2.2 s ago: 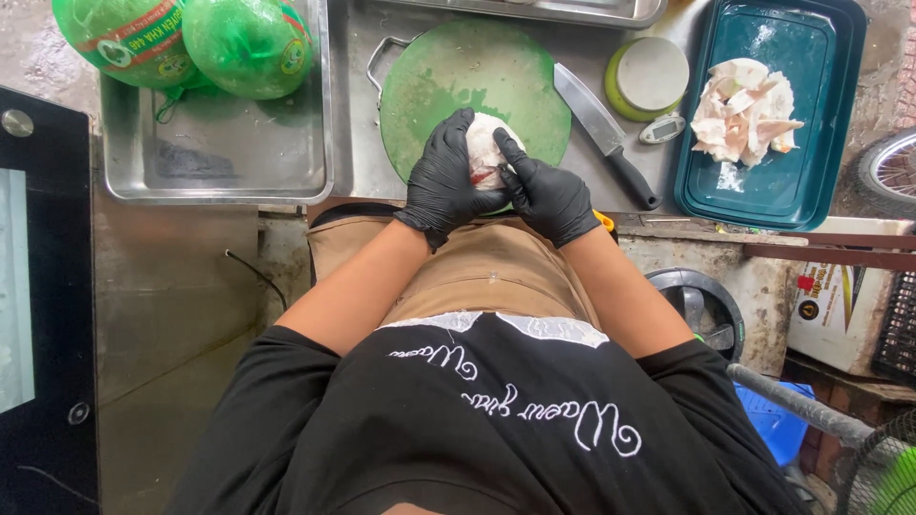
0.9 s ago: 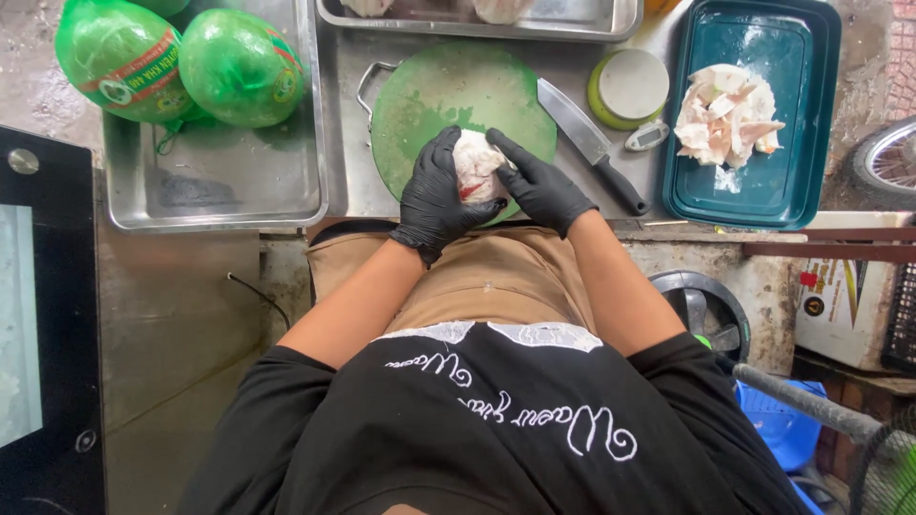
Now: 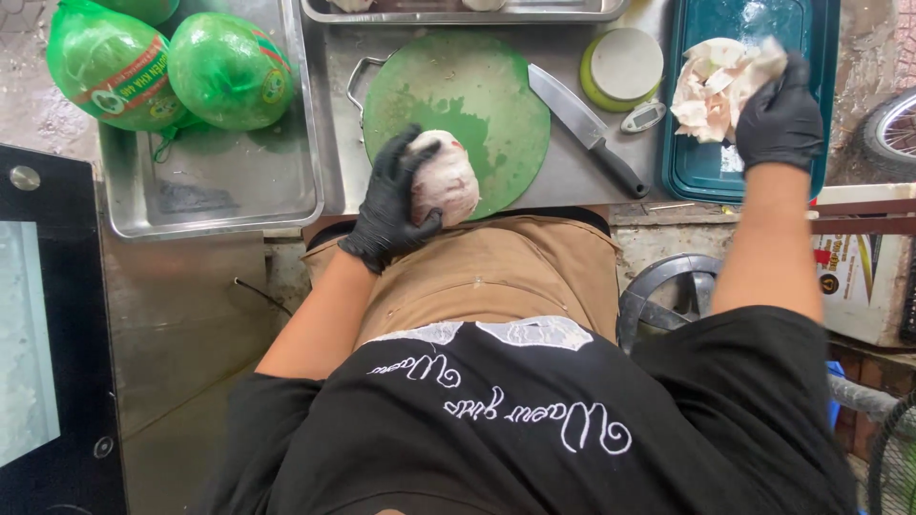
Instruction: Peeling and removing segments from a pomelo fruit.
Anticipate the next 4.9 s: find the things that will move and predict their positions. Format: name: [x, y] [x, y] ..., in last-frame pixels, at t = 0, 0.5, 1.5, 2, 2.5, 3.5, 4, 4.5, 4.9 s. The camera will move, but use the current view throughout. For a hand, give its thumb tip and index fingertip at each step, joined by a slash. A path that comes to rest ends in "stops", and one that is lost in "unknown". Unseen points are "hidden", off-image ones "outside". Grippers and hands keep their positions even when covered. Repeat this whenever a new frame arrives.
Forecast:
peeled pomelo: [442, 179] [412, 156] [410, 140] [418, 134] [430, 126] [431, 128] [429, 134] [415, 124] [424, 136]
small yellow-handled knife: hidden hidden [568, 243] [560, 232] [479, 173] [472, 171] [489, 162] [506, 153] [520, 146]
left hand: [444, 219]/[425, 145] [424, 194]/[385, 103] [424, 183]/[380, 90] [421, 192]/[387, 87] [460, 182]/[380, 96] [460, 183]/[371, 102] [452, 181]/[370, 100] [431, 166]/[372, 81] [450, 180]/[421, 125]
right hand: [760, 89]/[779, 61] [721, 165]/[728, 153] [567, 239]/[559, 216] [555, 237]/[551, 200] [487, 190]/[494, 186] [488, 198]/[491, 188] [472, 193]/[473, 184] [470, 190]/[471, 182] [530, 171]/[540, 150]

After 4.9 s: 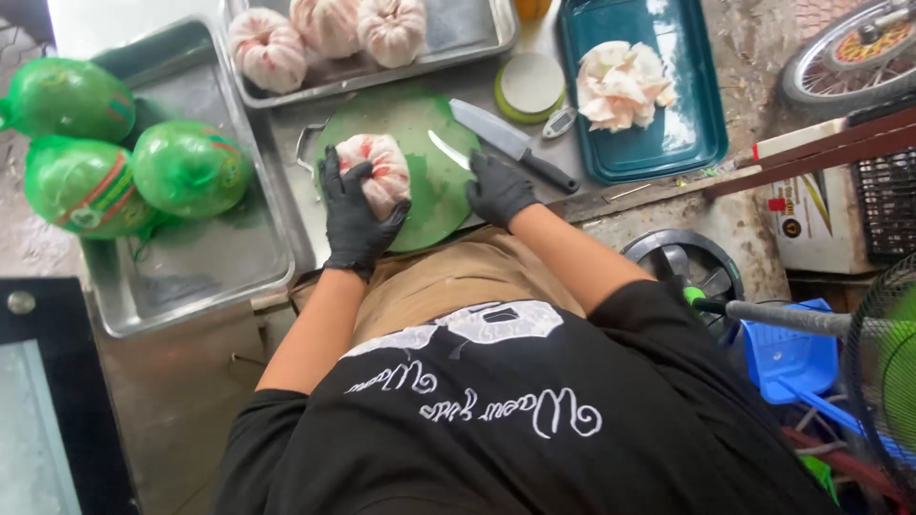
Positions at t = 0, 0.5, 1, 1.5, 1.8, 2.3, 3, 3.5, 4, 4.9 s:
peeled pomelo: [372, 173] [388, 174] [396, 172] [381, 191] [379, 189] [387, 181] [416, 178] [411, 154] [415, 167] [389, 184]
pile of pomelo pith scraps: [624, 86] [624, 86] [801, 68] [774, 21] hidden hidden hidden hidden hidden hidden
teal plastic tray: [644, 83] [648, 88] [784, 87] [758, 36] outside [764, 35] [632, 75] stops
small yellow-handled knife: [465, 162] [465, 141] stops
left hand: [406, 205]/[367, 164] [416, 210]/[386, 178] [412, 216]/[387, 183] [393, 227]/[372, 191] [395, 231]/[374, 190] [400, 217]/[380, 189] [414, 179]/[406, 164] [413, 161]/[376, 123] [391, 171]/[378, 137] [396, 173]/[402, 168]
right hand: [479, 181]/[484, 160] [700, 161]/[708, 173] [849, 152]/[842, 134] [806, 52]/[821, 49] [732, 8]/outside [802, 138]/[798, 131] [427, 200]/[420, 134] [415, 177]/[420, 122] [436, 173]/[432, 123] [400, 181]/[380, 138]

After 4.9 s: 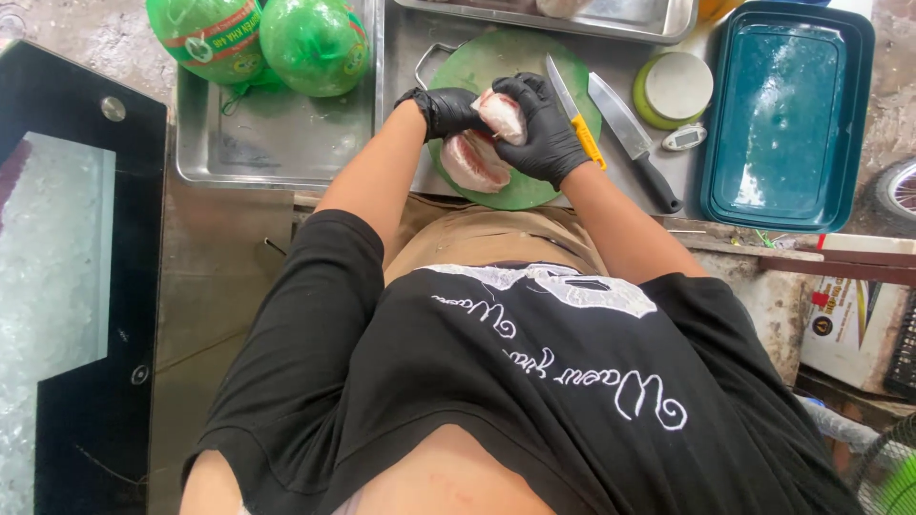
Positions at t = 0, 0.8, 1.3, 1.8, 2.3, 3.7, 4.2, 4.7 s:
peeled pomelo: [485, 140] [492, 141] [497, 136] [485, 182] [511, 196] [468, 153] [459, 118] [459, 118]
peeled pomelo half: hidden hidden hidden [581, 136] [599, 142] outside stops
large black-handled knife: [634, 142] [634, 142] [634, 142] [634, 142] [634, 142] [634, 142] [619, 142] [603, 143]
brown paper bowl: hidden hidden hidden hidden hidden hidden [615, 65] [391, 54]
left hand: [496, 131]/[500, 128] [500, 133]/[507, 126] [496, 129]/[503, 121] [506, 162]/[524, 131] [501, 168]/[511, 148] [473, 138]/[477, 125] [539, 131]/[539, 51] [371, 87]/[376, 58]
right hand: [501, 142]/[502, 89] [506, 142]/[513, 83] [510, 130]/[515, 71] [610, 118]/[577, 103] [636, 136]/[605, 112] unknown

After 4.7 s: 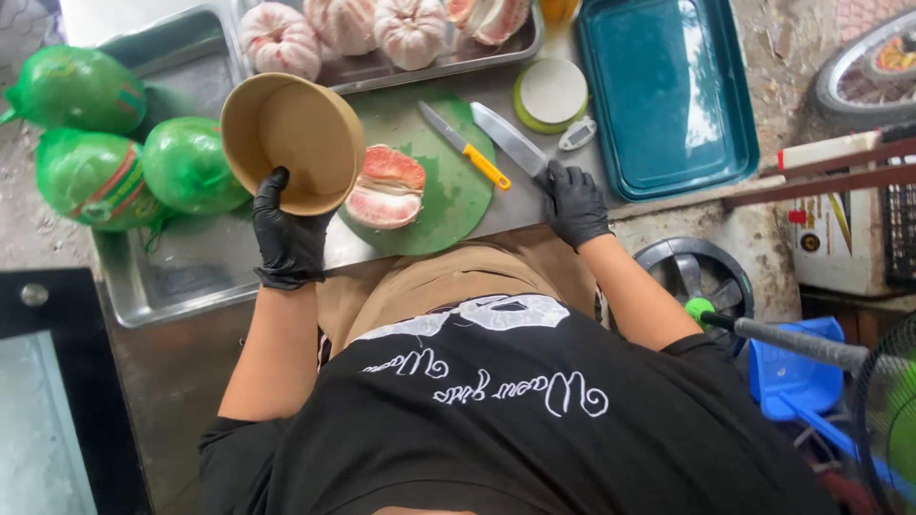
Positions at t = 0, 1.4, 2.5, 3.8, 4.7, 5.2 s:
peeled pomelo: [384, 187] [384, 187] [384, 187] [384, 187] [318, 191] [373, 177]
teal plastic tray: [667, 90] [660, 109] [647, 125] stops
large black-handled knife: [527, 157] [709, 114] [709, 114] [286, 98] [193, 249] [193, 249]
brown paper bowl: [292, 143] [273, 185] [522, 129] stops
left hand: [282, 177]/[284, 147] [257, 209]/[256, 181] [478, 142]/[465, 108] [330, 259]/[288, 223] [305, 238]/[270, 206] [380, 182]/[354, 154]
right hand: [542, 202]/[559, 157] [589, 144]/[586, 129] [564, 138]/[558, 125] [336, 120]/[329, 112] [374, 225]/[356, 201] [460, 224]/[454, 192]

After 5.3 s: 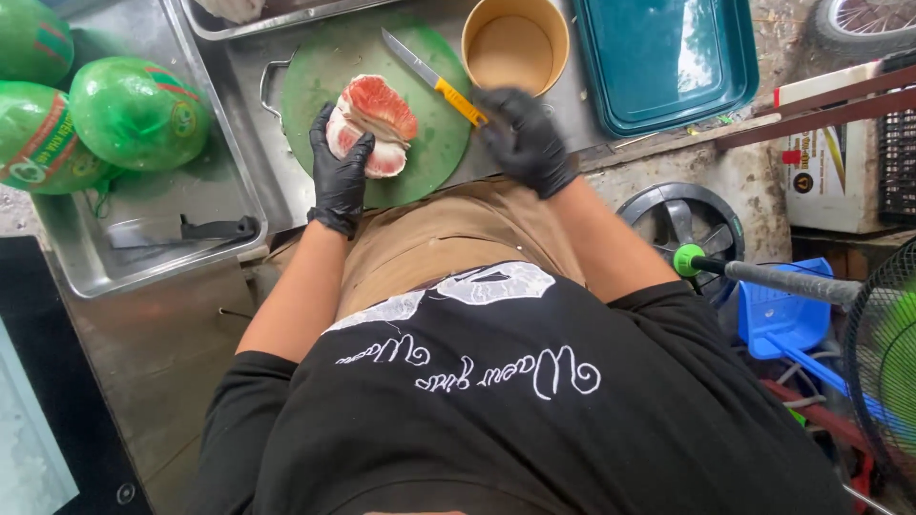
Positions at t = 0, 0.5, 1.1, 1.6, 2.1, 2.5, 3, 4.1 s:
peeled pomelo: [371, 126] [361, 127] [365, 128] [372, 133] [376, 139] [377, 147] [375, 132] [457, 70]
brown paper bowl: [515, 46] [515, 46] [515, 46] [515, 46] [515, 46] [629, 6] [499, 45] [499, 45]
left hand: [368, 141]/[331, 111] [352, 144]/[330, 116] [356, 145]/[336, 120] [368, 150]/[341, 116] [371, 154]/[349, 121] [371, 158]/[350, 127] [363, 139]/[350, 117] [439, 99]/[428, 44]
right hand: [486, 136]/[478, 93] [883, 34]/[841, 50] [787, 3]/outside [584, 96]/[583, 89] unknown

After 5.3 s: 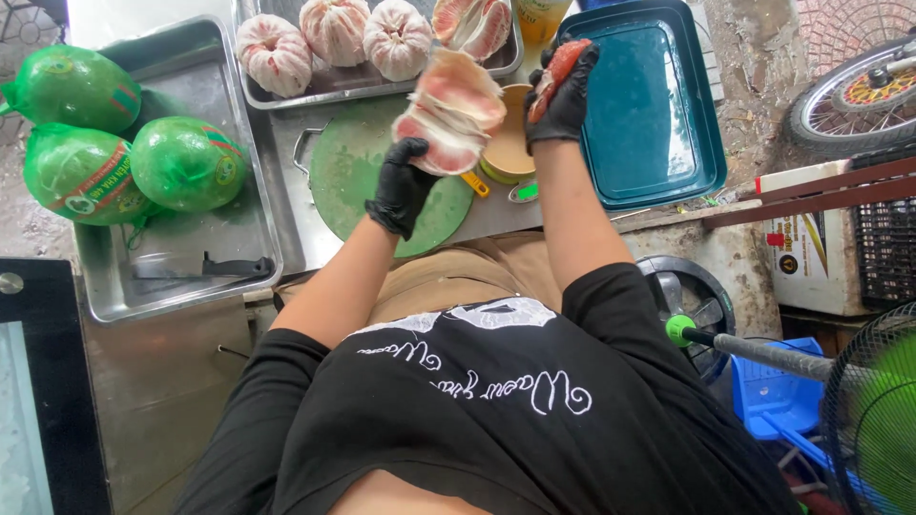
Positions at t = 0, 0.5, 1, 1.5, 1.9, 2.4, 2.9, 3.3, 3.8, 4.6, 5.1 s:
peeled pomelo: [449, 113] [400, 142] [418, 167] [404, 158] [368, 151] [351, 179] stops
red pomelo flesh segment: [560, 76] [496, 135] [499, 132] stops
pomelo wedge with membrane: hidden hidden hidden hidden [470, 132] [443, 148] [438, 158] [445, 149] [449, 138] [410, 193] [410, 193]
single pomelo segment in membrane: hidden hidden hidden hidden hidden hidden hidden [412, 134] [414, 115] [342, 145] [410, 111]
small yellow-handled knife: [471, 180] [471, 180] [471, 180] [471, 180] [471, 180] [471, 180] [471, 180] hidden hidden [433, 134] [500, 139]
left hand: [421, 148]/[434, 120] [377, 168]/[388, 139] [390, 172]/[392, 131] [359, 132]/[384, 127] [336, 137]/[353, 130] [439, 158]/[430, 127] [431, 172]/[428, 126] [431, 150]/[427, 124] [426, 129]/[422, 108] [340, 143]/[336, 132] [406, 125]/[402, 111]
right hand: [591, 53]/[569, 41] [502, 109]/[499, 106] [482, 121]/[468, 108] [441, 110]/[430, 111] [493, 106]/[485, 102] [461, 104]/[454, 109] [451, 97]/[436, 114] [466, 96]/[444, 110] [442, 115]/[446, 97] [442, 142]/[439, 121] [488, 154]/[481, 124]

